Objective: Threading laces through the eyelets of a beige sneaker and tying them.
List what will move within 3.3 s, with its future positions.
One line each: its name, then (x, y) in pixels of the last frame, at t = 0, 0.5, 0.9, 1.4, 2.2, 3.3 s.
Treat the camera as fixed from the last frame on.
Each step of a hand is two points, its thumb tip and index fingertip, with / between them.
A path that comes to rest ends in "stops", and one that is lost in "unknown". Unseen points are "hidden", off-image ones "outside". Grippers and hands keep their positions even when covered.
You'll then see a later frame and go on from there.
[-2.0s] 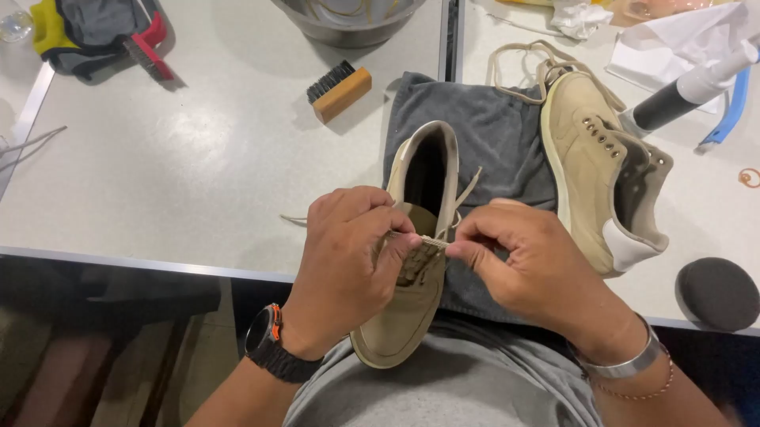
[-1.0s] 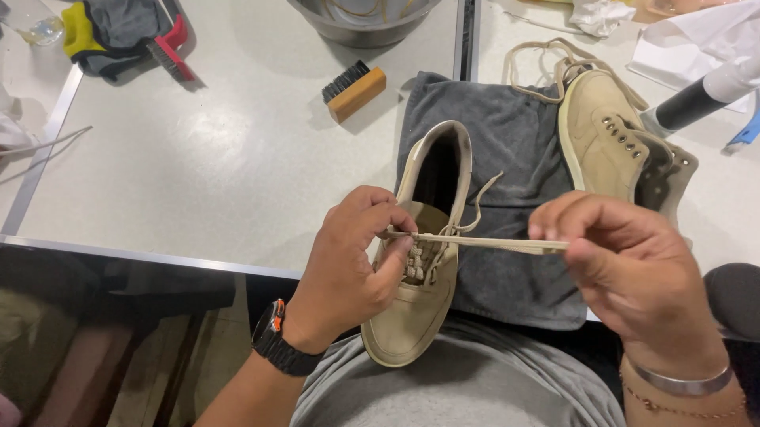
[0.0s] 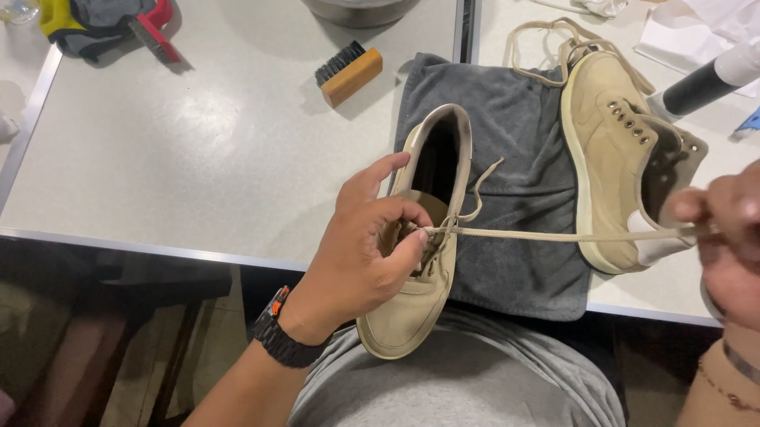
left hand: (422, 235)/(430, 241) (426, 235)/(436, 240) (421, 233)/(435, 236) (423, 232)/(435, 236) (419, 232)/(432, 230) (418, 220)/(416, 228)

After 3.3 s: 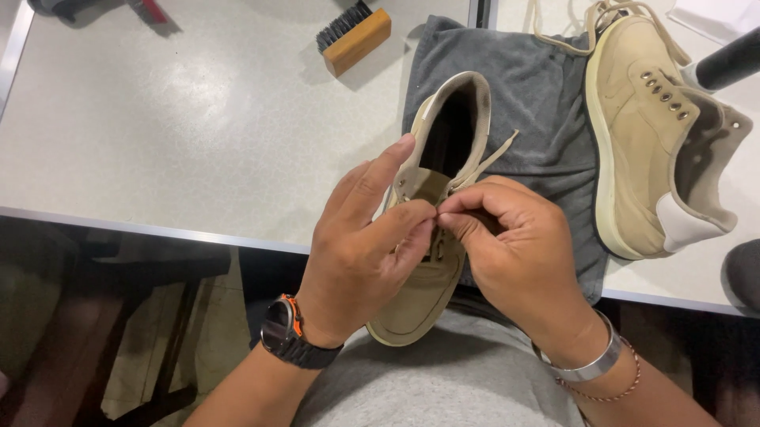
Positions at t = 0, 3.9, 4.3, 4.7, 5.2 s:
beige sneaker: (435, 211) (427, 215) (425, 257) (425, 257) (425, 216)
beige shoelace: (439, 219) hidden (442, 204) (468, 296) (443, 224)
right hand: (445, 211)/(441, 216) (455, 222)/(444, 192) (508, 237)/(474, 170) (499, 219)/(478, 220) (686, 254)/(669, 234)

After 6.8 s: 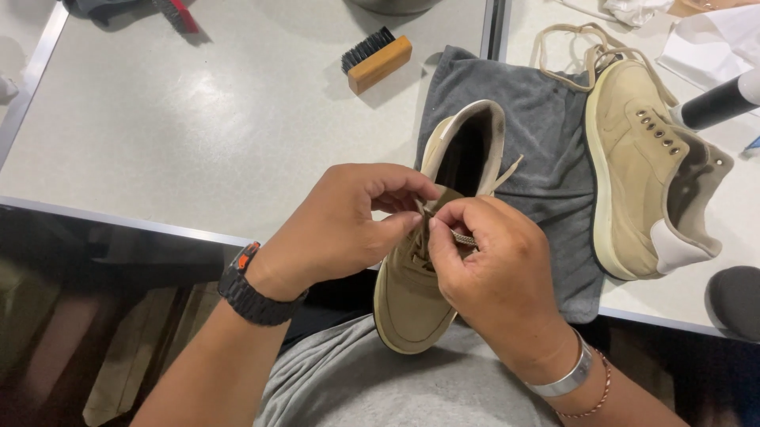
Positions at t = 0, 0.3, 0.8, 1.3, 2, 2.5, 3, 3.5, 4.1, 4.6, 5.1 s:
beige sneaker: (437, 225) (438, 225) (436, 224) (435, 223) (435, 224) (433, 225) (433, 224) (436, 224) (443, 225) (445, 226) (452, 226)
beige shoelace: (427, 232) (428, 232) (426, 230) (424, 229) (425, 232) (422, 229) (419, 233) (430, 233) (427, 229) (439, 232) (450, 239)
left hand: (418, 216)/(442, 202) (422, 218)/(432, 198) (414, 214)/(426, 199) (413, 212)/(425, 197) (417, 214)/(417, 194) (417, 216)/(413, 205) (418, 218)/(413, 200) (410, 216)/(408, 202) (215, 158)/(211, 141) (112, 137)/(92, 110) (434, 218)/(434, 222)
right hand: (442, 223)/(440, 233) (444, 219)/(443, 229) (440, 211)/(442, 225) (438, 216)/(437, 227) (436, 218)/(438, 229) (435, 228)/(437, 242) (428, 219)/(432, 232) (421, 241)/(438, 222) (470, 240)/(462, 217) (482, 237)/(471, 237) (474, 238)/(480, 228)

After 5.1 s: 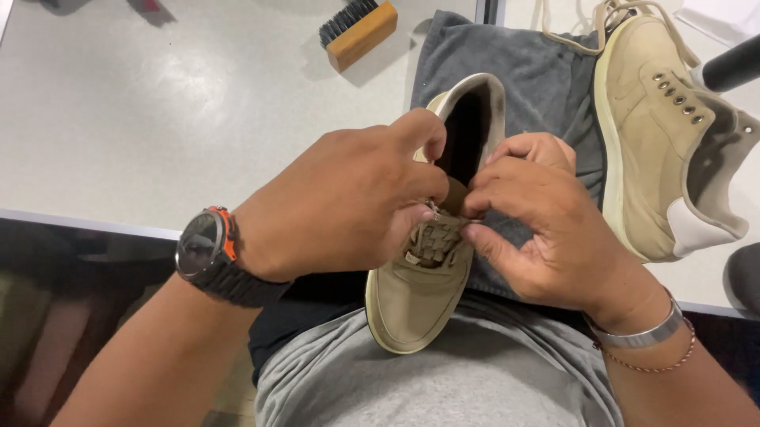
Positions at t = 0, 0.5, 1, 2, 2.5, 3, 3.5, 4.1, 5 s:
beige sneaker: (439, 216) (438, 206) (438, 195) (436, 191) (431, 194) (432, 203) (435, 208) (434, 216) (431, 216)
beige shoelace: (437, 230) (433, 220) (430, 213) (428, 214) (414, 222) (429, 221) (429, 219) (430, 223) (426, 228)
left hand: (418, 208)/(419, 211) (408, 200)/(414, 208) (415, 206)/(411, 206) (411, 215)/(415, 204) (401, 216)/(411, 198) (400, 220)/(414, 202) (400, 222)/(414, 208) (403, 229)/(413, 217) (394, 222)/(424, 202)
right hand: (463, 228)/(470, 217) (453, 214)/(457, 217) (453, 204)/(454, 213) (452, 206)/(453, 210) (423, 195)/(424, 209) (432, 231)/(439, 214) (450, 222)/(460, 231) (455, 215)/(470, 233) unknown

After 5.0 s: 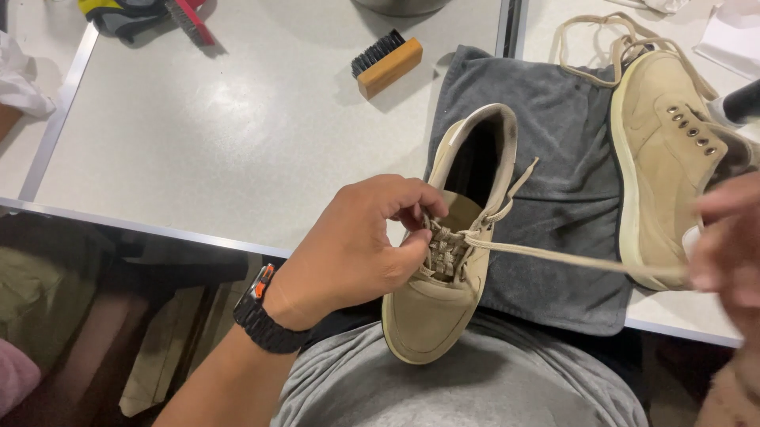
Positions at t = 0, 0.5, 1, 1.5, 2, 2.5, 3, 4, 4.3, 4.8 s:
beige shoelace: (448, 244) (446, 246) (438, 234) (439, 236) (444, 235) (442, 233) (445, 234) (439, 229) (444, 223) (447, 226)
left hand: (418, 238)/(447, 220) (422, 237)/(452, 196) (422, 237)/(450, 201) (412, 238)/(412, 252) (395, 224)/(393, 229) (415, 221)/(420, 232) (427, 224)/(428, 238) (420, 165)/(428, 174) (362, 27)/(385, 61) unknown

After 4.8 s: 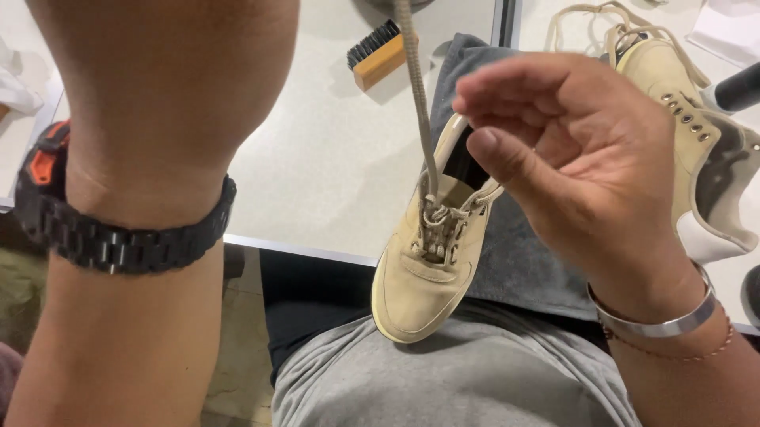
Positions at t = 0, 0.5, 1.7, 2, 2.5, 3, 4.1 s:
right hand: (471, 139)/(478, 87) (635, 2)/outside (465, 186)/(456, 190) (452, 187)/(445, 196) (456, 192)/(449, 204) (440, 188)/(433, 199) (516, 180)/(487, 202)

